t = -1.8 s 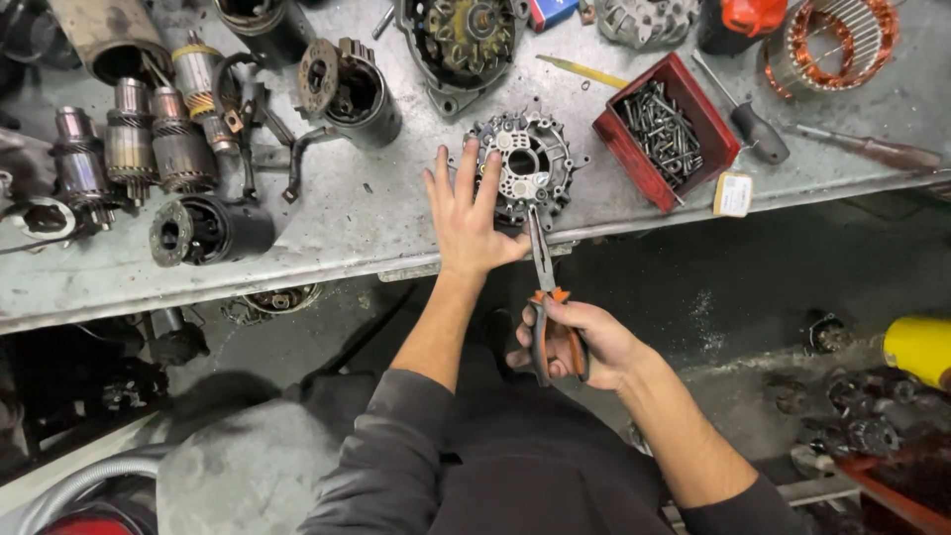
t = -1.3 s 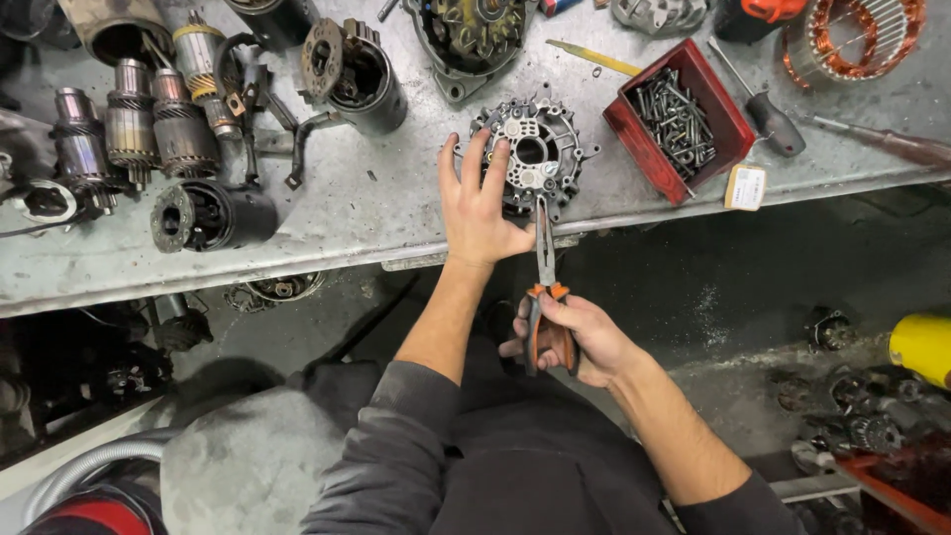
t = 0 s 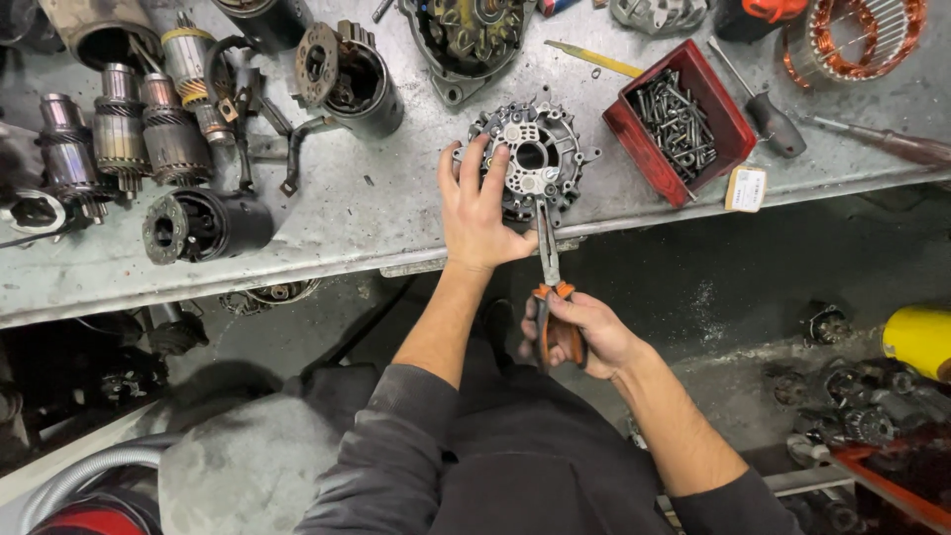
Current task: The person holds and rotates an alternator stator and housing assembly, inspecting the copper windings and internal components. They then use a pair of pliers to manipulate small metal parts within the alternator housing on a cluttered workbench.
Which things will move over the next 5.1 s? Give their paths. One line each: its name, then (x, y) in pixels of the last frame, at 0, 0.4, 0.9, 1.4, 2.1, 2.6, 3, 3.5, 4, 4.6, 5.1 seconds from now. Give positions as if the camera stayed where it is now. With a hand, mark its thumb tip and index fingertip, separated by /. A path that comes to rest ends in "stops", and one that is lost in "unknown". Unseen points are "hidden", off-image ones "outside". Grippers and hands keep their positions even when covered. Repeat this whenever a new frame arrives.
silver alternator housing: (528, 160) (528, 160) (530, 161) (537, 162) (548, 180) (547, 179) (542, 179) (542, 179) (543, 177) (547, 170) (550, 163)
orange-handled needle-nose pliers: (553, 287) (584, 269) (607, 259) (608, 325) (578, 305) (591, 301) (588, 312) (584, 303) (582, 297) (579, 291) (573, 288)
left hand: (535, 216)/(502, 146) (540, 214)/(504, 147) (539, 215)/(505, 150) (533, 228)/(512, 153) (556, 246)/(524, 190) (567, 229)/(519, 186) (563, 233)/(517, 183) (562, 232)/(519, 183) (563, 228)/(518, 183) (564, 210)/(547, 163) (565, 208)/(545, 170)
right hand: (554, 293)/(533, 310) (586, 282)/(580, 299) (615, 281)/(602, 295) (611, 344)/(579, 336) (581, 319)/(548, 315) (593, 314)/(560, 309) (594, 324)/(558, 324) (589, 317)/(555, 318) (585, 308)/(552, 310) (583, 305)/(551, 306) (571, 295)/(551, 304)

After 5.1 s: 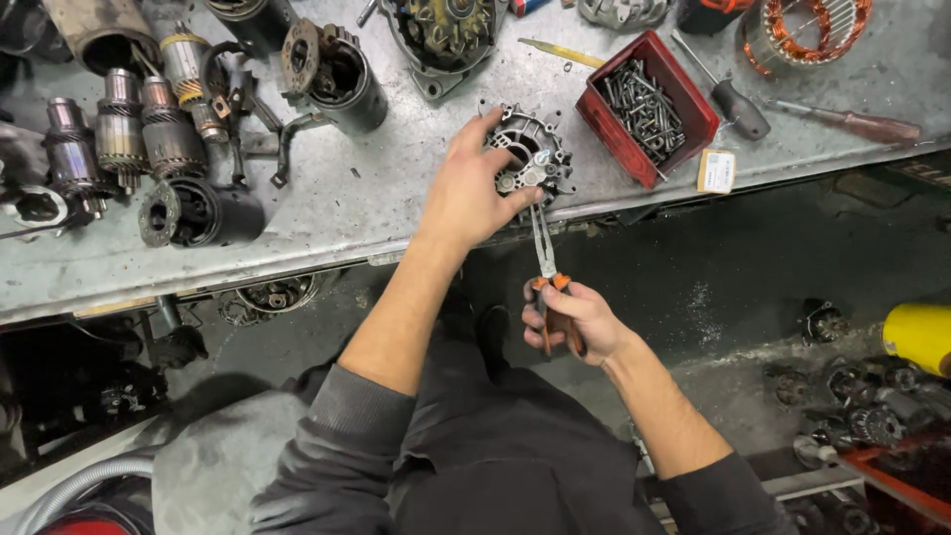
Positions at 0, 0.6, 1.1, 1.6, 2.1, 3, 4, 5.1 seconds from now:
silver alternator housing: (520, 159) (523, 158) (523, 160) (523, 160) (524, 157) (530, 176) (528, 173) (527, 168)
orange-handled needle-nose pliers: (550, 279) (587, 260) (595, 255) (530, 284) (570, 269) (622, 327) (565, 286) (596, 265)
left hand: (537, 200)/(516, 166) (538, 200)/(516, 173) (538, 197)/(516, 168) (537, 199)/(515, 169) (538, 197)/(515, 167) (520, 254)/(529, 183) (529, 184)/(518, 173) (527, 185)/(520, 171)
right hand: (548, 285)/(530, 296) (591, 268)/(581, 285) (597, 266)/(587, 279) (521, 282)/(512, 299) (565, 274)/(559, 290) (639, 364)/(614, 354) (562, 302)/(546, 301) (590, 293)/(597, 302)

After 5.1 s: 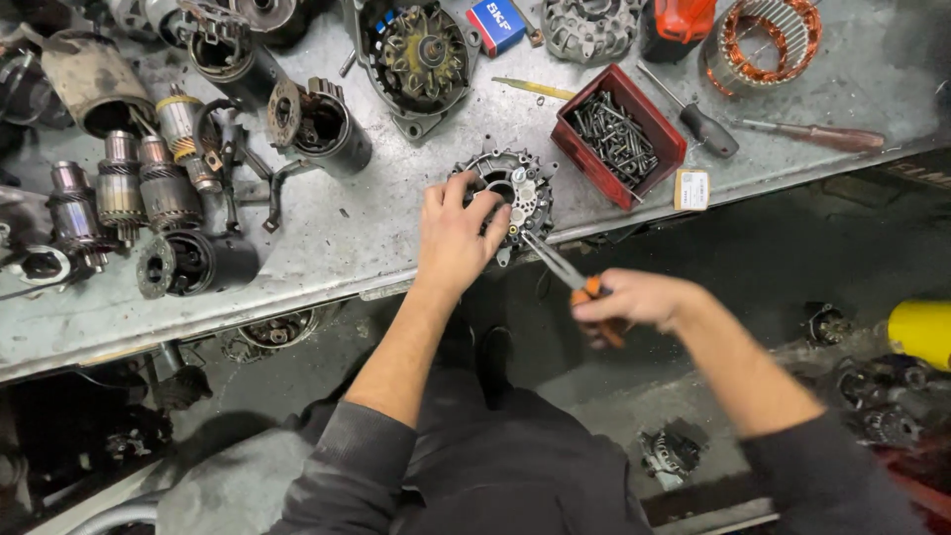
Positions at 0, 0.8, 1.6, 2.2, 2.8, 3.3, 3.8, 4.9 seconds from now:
orange-handled needle-nose pliers: (582, 287) (539, 313) (552, 309) (559, 300) (574, 294) (569, 300) (567, 297) (596, 262)
left hand: (506, 214)/(499, 202) (501, 215)/(495, 203) (516, 235)/(499, 203) (506, 218)/(500, 206) stops
right hand: (578, 315)/(586, 323) (528, 328)/(523, 336) (547, 326)/(535, 335) (556, 312)/(551, 323) (577, 314)/(570, 326) (569, 321)/(555, 330) (569, 318)/(553, 329) (602, 289)/(624, 295)

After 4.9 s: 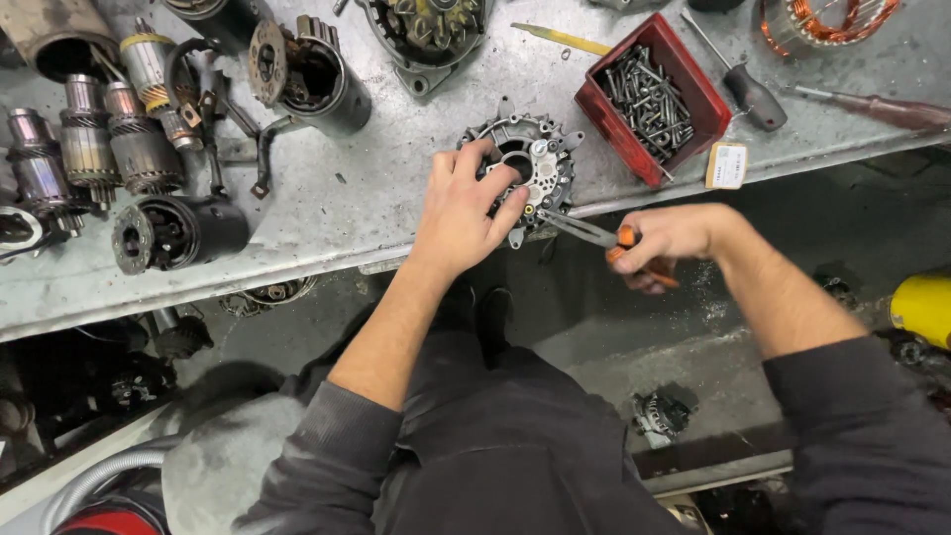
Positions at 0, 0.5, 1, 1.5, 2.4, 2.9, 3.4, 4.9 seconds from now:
orange-handled needle-nose pliers: (614, 242) (578, 281) (530, 302) (588, 319) (543, 300) (548, 299) (550, 298) (563, 307)
left hand: (523, 195)/(515, 178) (522, 194)/(511, 174) (520, 197)/(509, 177) (505, 267)/(523, 194) (538, 224)/(514, 181) (520, 208)/(517, 180) (516, 216)/(519, 181) (521, 226)/(525, 192)
right hand: (618, 274)/(640, 279) (567, 325)/(579, 322) (493, 330)/(511, 330) (582, 348)/(570, 345) (538, 321)/(520, 312) (544, 316)/(526, 312) (551, 310)/(528, 314) (575, 292)/(545, 322)

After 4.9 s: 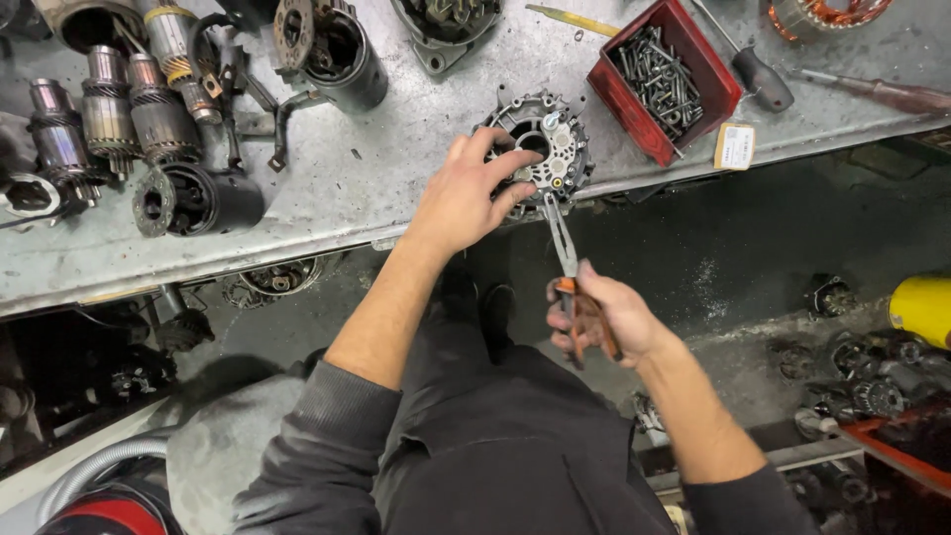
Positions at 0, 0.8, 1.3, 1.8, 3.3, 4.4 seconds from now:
orange-handled needle-nose pliers: (572, 279) (548, 281) (533, 281) (551, 286) (560, 281) (596, 265)
right hand: (584, 263)/(554, 294) (535, 286)/(525, 296) (522, 279)/(510, 288) (547, 296)/(522, 294) (561, 292)/(530, 289) (591, 278)/(588, 292)

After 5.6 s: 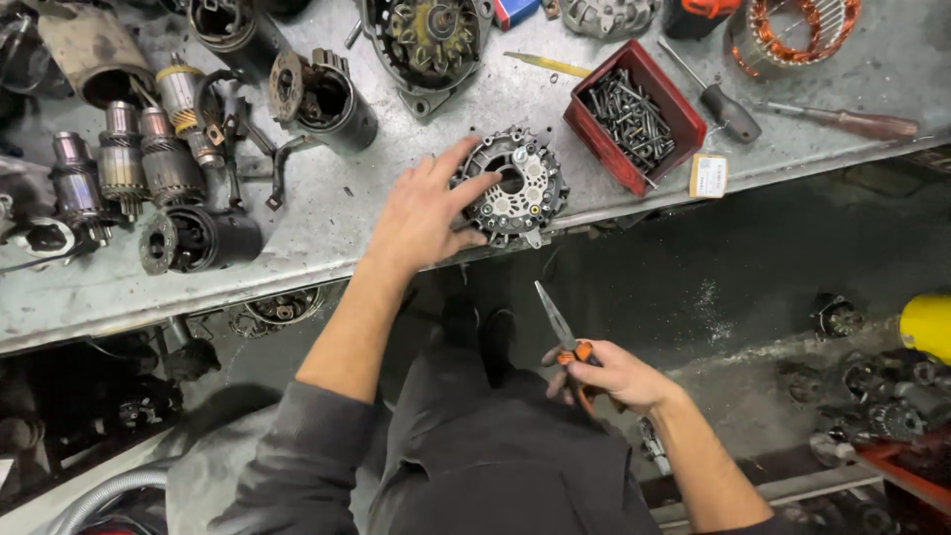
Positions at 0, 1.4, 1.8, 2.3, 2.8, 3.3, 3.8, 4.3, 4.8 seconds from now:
orange-handled needle-nose pliers: (571, 348) (552, 318) (548, 313) (544, 312) (543, 308) (554, 309) (584, 294) (539, 317) (535, 314)
left hand: (476, 246)/(495, 174) (523, 234)/(510, 152) (521, 237)/(509, 155) (519, 231)/(505, 158) stops
right hand: (568, 368)/(550, 364) (547, 331)/(526, 329) (545, 326)/(524, 324) (540, 324)/(519, 322) (538, 319)/(519, 320) (543, 311)/(535, 330) (571, 310)/(586, 327) (529, 325)/(519, 336) (522, 332)/(503, 318)

